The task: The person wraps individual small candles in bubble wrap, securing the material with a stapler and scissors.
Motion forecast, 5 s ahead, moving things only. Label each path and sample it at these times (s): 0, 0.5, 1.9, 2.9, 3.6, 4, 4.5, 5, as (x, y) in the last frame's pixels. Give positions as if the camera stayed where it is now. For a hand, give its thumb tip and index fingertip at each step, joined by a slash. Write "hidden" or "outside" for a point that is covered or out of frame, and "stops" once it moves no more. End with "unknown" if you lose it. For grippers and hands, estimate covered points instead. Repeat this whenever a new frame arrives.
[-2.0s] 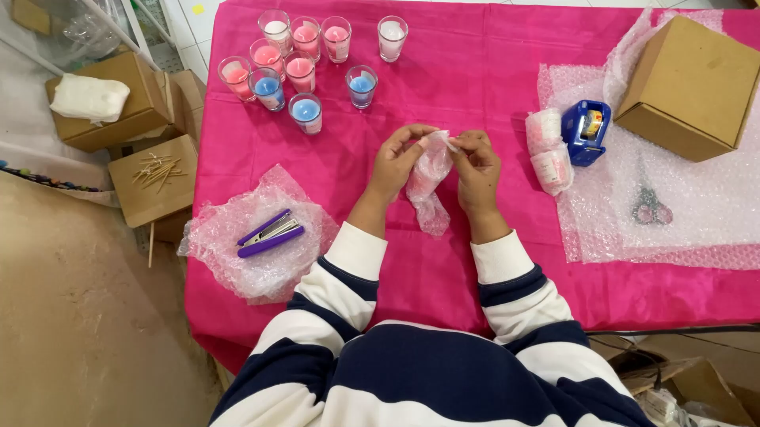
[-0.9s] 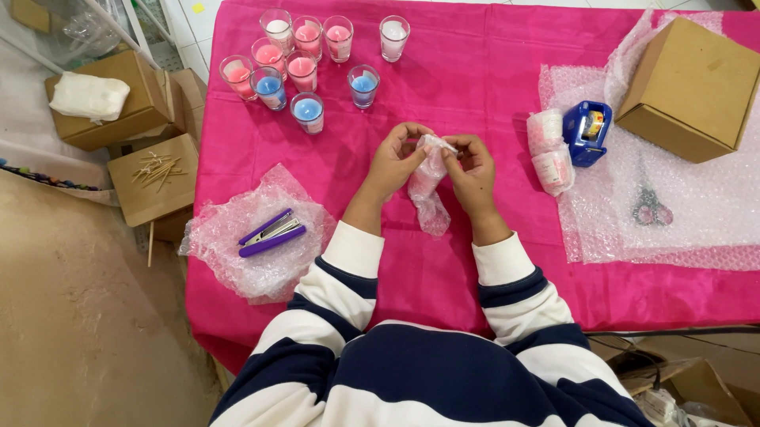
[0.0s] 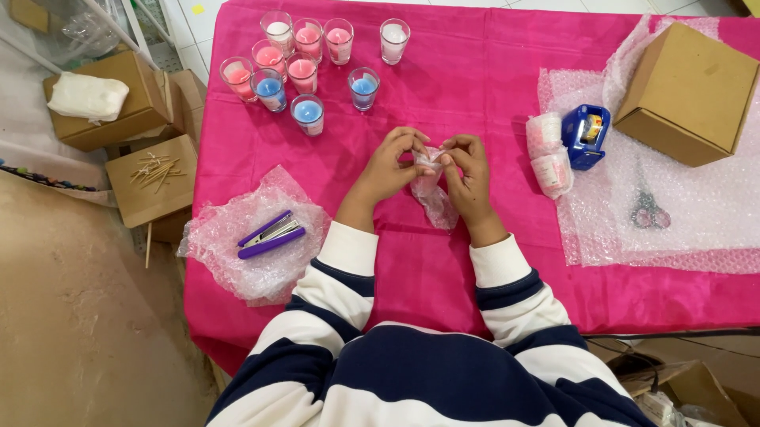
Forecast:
left hand: (435, 173)/(427, 156) (433, 171)/(426, 159) (425, 166)/(421, 156) (424, 168)/(419, 158) (423, 171)/(425, 150) (421, 169)/(423, 159) (428, 170)/(426, 160) (427, 170)/(427, 159)
right hand: (446, 155)/(438, 162) (444, 154)/(440, 163) (431, 161)/(431, 161) (429, 163)/(434, 154) (424, 164)/(432, 158) (423, 165)/(435, 158) (425, 162)/(437, 160) (430, 157)/(438, 152)

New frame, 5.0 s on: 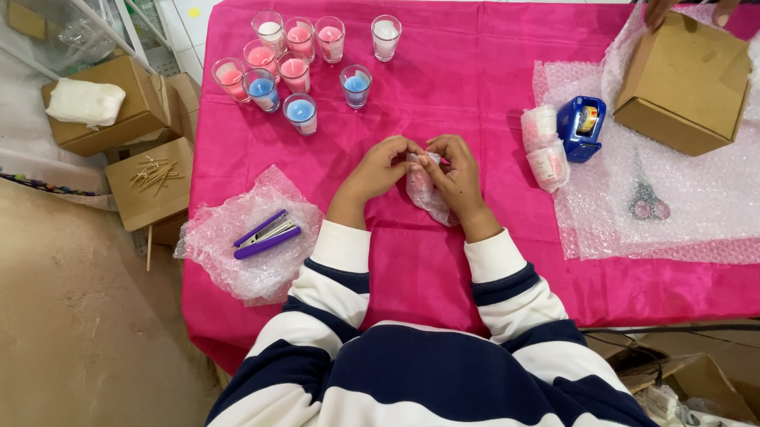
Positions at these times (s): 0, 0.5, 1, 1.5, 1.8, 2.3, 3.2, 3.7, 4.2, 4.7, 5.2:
pink candle in bubble wrap: (422, 181) (424, 182) (431, 158) (407, 132) (407, 129) (402, 107) (435, 143) (432, 153) (431, 158) (432, 164) (423, 157)
left hand: (421, 167)/(421, 156) (420, 170)/(421, 164) (428, 165)/(427, 136) (392, 128)/(383, 108) (390, 124)/(383, 109) (375, 120)/(361, 106) (423, 135)/(426, 122) (426, 151)/(426, 134) (432, 159)/(430, 141) (433, 162)/(436, 150) (424, 154)/(426, 145)
right hand: (422, 154)/(431, 149) (426, 159)/(434, 143) (434, 167)/(456, 126) (432, 152)/(436, 147) (435, 151)/(440, 145) (446, 149)/(471, 116) (443, 149)/(445, 136) (441, 148)/(440, 139) (438, 151)/(445, 144) (445, 144)/(448, 152) (418, 166)/(434, 142)

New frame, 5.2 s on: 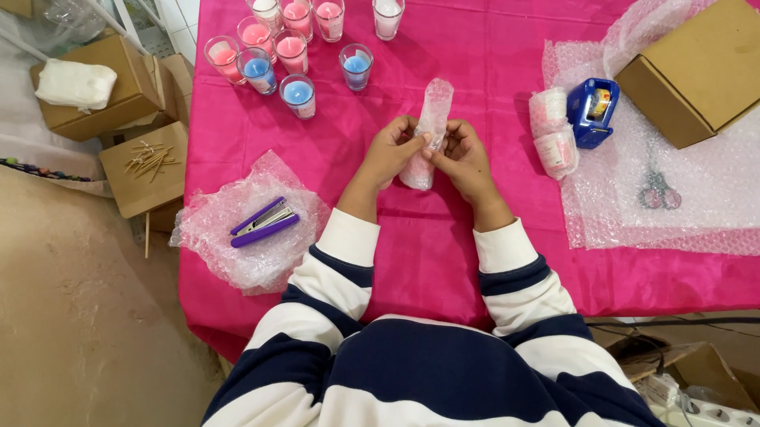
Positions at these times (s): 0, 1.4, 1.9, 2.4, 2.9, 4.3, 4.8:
left hand: (427, 142)/(429, 132) (441, 155)/(439, 129) (435, 165)/(431, 132) (437, 150)/(431, 130) (439, 141)/(432, 116) (406, 111)/(434, 132) (413, 108)/(435, 132)
right hand: (421, 154)/(438, 129) (428, 152)/(435, 137) (435, 144)/(440, 128) (447, 140)/(449, 133) (446, 135)/(441, 129) (440, 143)/(423, 130) (441, 137)/(419, 139)

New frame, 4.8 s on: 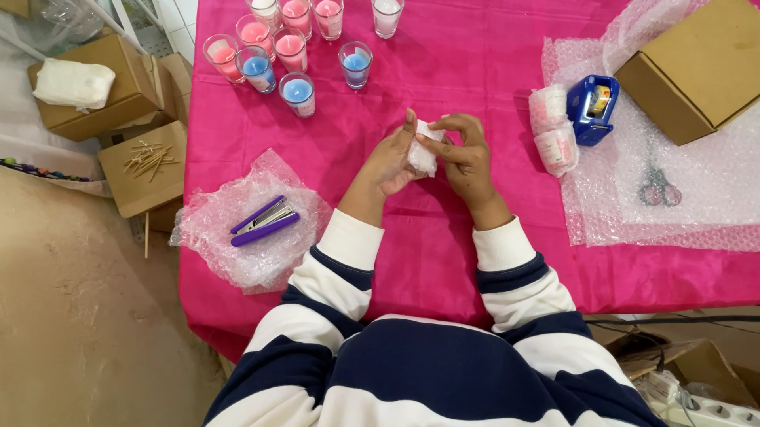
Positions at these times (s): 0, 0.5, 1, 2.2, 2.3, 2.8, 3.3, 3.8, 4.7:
pink candle in bubble wrap: (424, 148) (420, 145) (417, 127) (491, 185) (494, 187) (490, 192) stops
left hand: (413, 107)/(435, 131) (427, 120)/(434, 128) (427, 127)/(405, 99) (493, 203)/(497, 175) (494, 206)/(498, 178) (496, 211)/(496, 184) stops
right hand: (441, 137)/(419, 138) (437, 140)/(418, 143) (435, 145)/(431, 122) (587, 201)/(603, 190) (637, 217)/(646, 220) (655, 220)/(658, 228) (637, 214)/(659, 222) (659, 218)/(672, 219) (649, 194)/(668, 201)

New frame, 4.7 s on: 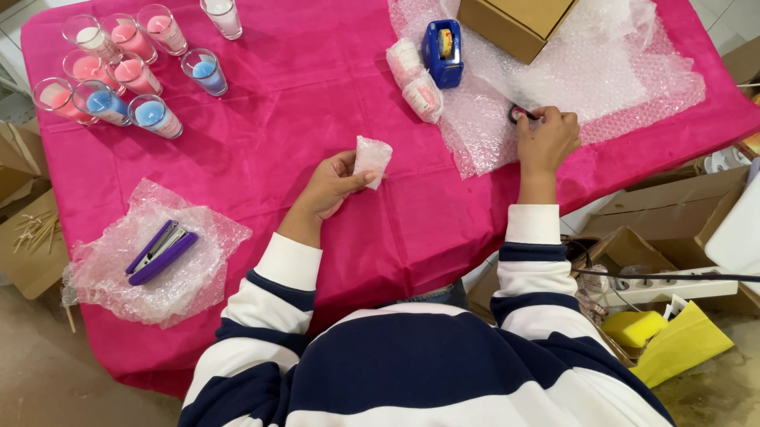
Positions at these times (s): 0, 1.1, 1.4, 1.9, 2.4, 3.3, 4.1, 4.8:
pink candle in bubble wrap: (372, 161) (332, 139) (314, 128) (312, 127) (296, 127) (275, 128) (280, 130) (265, 125)
black-handled scissors: (518, 109) (477, 178) (379, 132) (334, 88) (339, 85) (316, 140) (314, 138) (319, 112)
left hand: (376, 175)/(373, 151) (332, 145)/(338, 125) (324, 135)/(312, 107) (310, 124)/(309, 109) (293, 120)/(293, 110) (278, 123)/(268, 109) (285, 127)/(275, 112) (265, 117)/(255, 105)
right hand: (523, 118)/(538, 118) (494, 197)/(494, 194) (380, 164)/(387, 142) (328, 117)/(348, 106) (336, 116)/(356, 100) (340, 171)/(345, 146) (338, 168)/(345, 147) (344, 135)/(347, 123)

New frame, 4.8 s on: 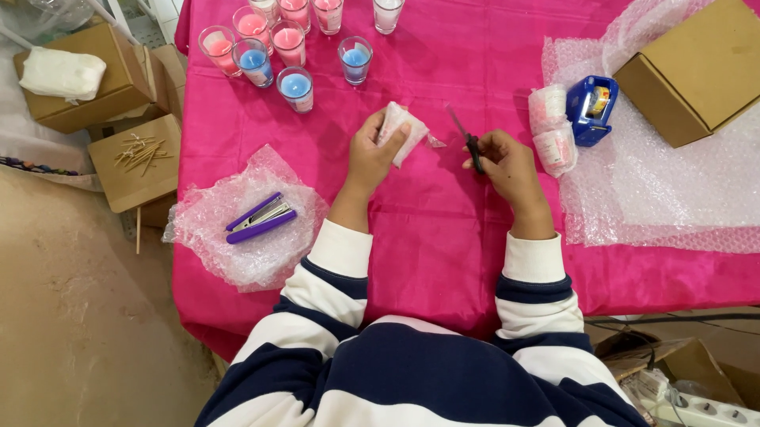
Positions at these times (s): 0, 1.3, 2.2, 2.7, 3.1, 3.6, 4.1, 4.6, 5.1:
pink candle in bubble wrap: (401, 133) (425, 143) (437, 153) (437, 153) (436, 153) (435, 152) (432, 150) (427, 147) (428, 146)
black-handled scissors: (468, 140) (451, 174) stops
piece of clear tape: hidden hidden hidden hidden hidden (597, 131) (627, 130) (476, 116) (458, 117)
left hand: (406, 126)/(398, 110) (428, 138)/(425, 121) (441, 150)/(437, 128) (440, 150)/(436, 128) (441, 150)/(437, 128) (440, 149)/(435, 128) (437, 143)/(437, 122) (430, 135)/(435, 122) (434, 134)/(438, 125)
right hand: (464, 163)/(472, 152) (629, 221)/(628, 207) (601, 115)/(606, 121) (611, 118)/(613, 121) (603, 129)/(609, 131) (597, 134)/(598, 138) (639, 130)/(639, 131) (455, 131)/(483, 107) (434, 149)/(462, 118)

